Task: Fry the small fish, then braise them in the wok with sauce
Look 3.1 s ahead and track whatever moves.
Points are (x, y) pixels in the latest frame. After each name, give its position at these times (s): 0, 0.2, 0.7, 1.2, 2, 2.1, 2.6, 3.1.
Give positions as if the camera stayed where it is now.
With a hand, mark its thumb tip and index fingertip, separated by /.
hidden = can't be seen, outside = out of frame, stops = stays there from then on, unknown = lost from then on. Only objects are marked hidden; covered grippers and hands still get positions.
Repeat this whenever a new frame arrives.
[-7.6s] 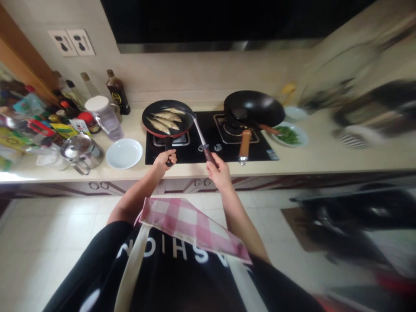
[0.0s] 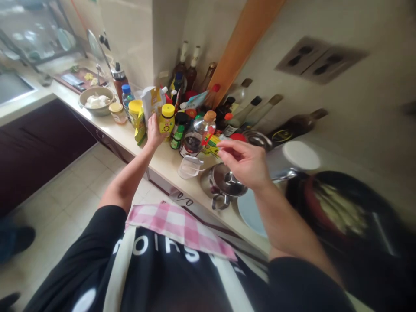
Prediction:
yellow seasoning bottle: (167, 120) (167, 121) (165, 122) (176, 147) (181, 147) (180, 145) stops
dark jar with black lid: (181, 120) (181, 120) (181, 120) (181, 120) (181, 120) (178, 122) (178, 125) (170, 126)
left hand: (170, 129)/(156, 115) (172, 119)/(162, 108) (170, 131)/(164, 119) (181, 159)/(180, 145) (179, 164)/(181, 151) (178, 164)/(179, 151) (172, 162)/(174, 153) (169, 156)/(170, 149)
right hand: (219, 152)/(215, 148) (220, 146)/(216, 142) (219, 141)/(217, 137) (205, 114)/(203, 108) (177, 119)/(184, 109) (176, 122)/(182, 111) (178, 127)/(178, 116) (167, 125)/(172, 114)

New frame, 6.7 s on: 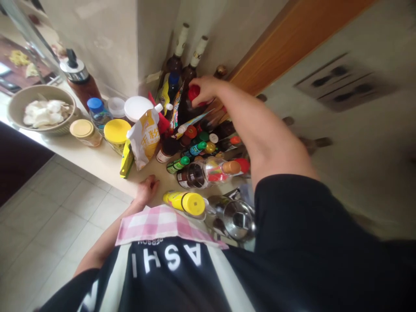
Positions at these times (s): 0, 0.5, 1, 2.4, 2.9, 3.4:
glass jar of dark sauce: (192, 101) (231, 72) (154, 194) (153, 196) (148, 198) (150, 214)
red jar lid: (194, 91) (301, 15) (159, 242) (173, 255) (163, 259) (159, 253)
left hand: (157, 182)/(155, 178) (157, 179)/(155, 174) (165, 242)/(114, 179) (166, 211)/(142, 169) (161, 217)/(139, 172) (157, 238)/(147, 180)
right hand: (191, 106)/(190, 88) (260, 58)/(261, 4) (149, 192)/(154, 151) (162, 216)/(143, 182) (144, 192)/(155, 180) (152, 196)/(155, 164)

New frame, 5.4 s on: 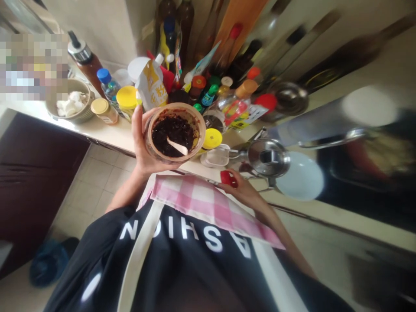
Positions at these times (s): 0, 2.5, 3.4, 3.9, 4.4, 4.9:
glass jar of dark sauce: hidden (156, 145) (233, 169) (273, 182) (262, 172) (259, 169)
red jar lid: (228, 179) (220, 165) stops
steel oil pot with lid: (265, 159) (267, 155) (267, 138) (269, 132) stops
right hand: (218, 183)/(223, 169) (259, 178)/(256, 181) (261, 156)/(257, 161) (293, 194)/(293, 176) (277, 177)/(276, 162) (273, 178)/(289, 158)

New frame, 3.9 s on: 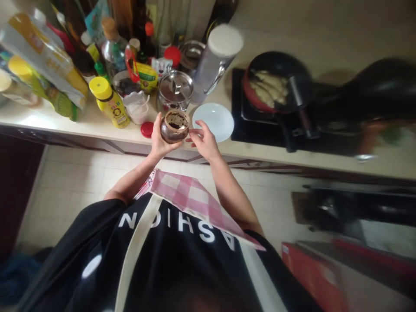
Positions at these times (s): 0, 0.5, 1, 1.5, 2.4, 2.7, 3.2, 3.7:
left hand: (184, 143)/(159, 111) (181, 141)/(165, 114) (179, 142)/(161, 118) (167, 148)/(165, 135) (168, 152)/(168, 146) (169, 146)/(164, 138) (173, 144)/(162, 127) (183, 142)/(170, 111)
right hand: (189, 132)/(193, 120) (187, 126)/(187, 115) (184, 127)/(191, 108) (173, 129)/(180, 101) (178, 129)/(170, 109) (183, 114)/(184, 117) (176, 117)/(175, 120) (187, 117)/(184, 119)

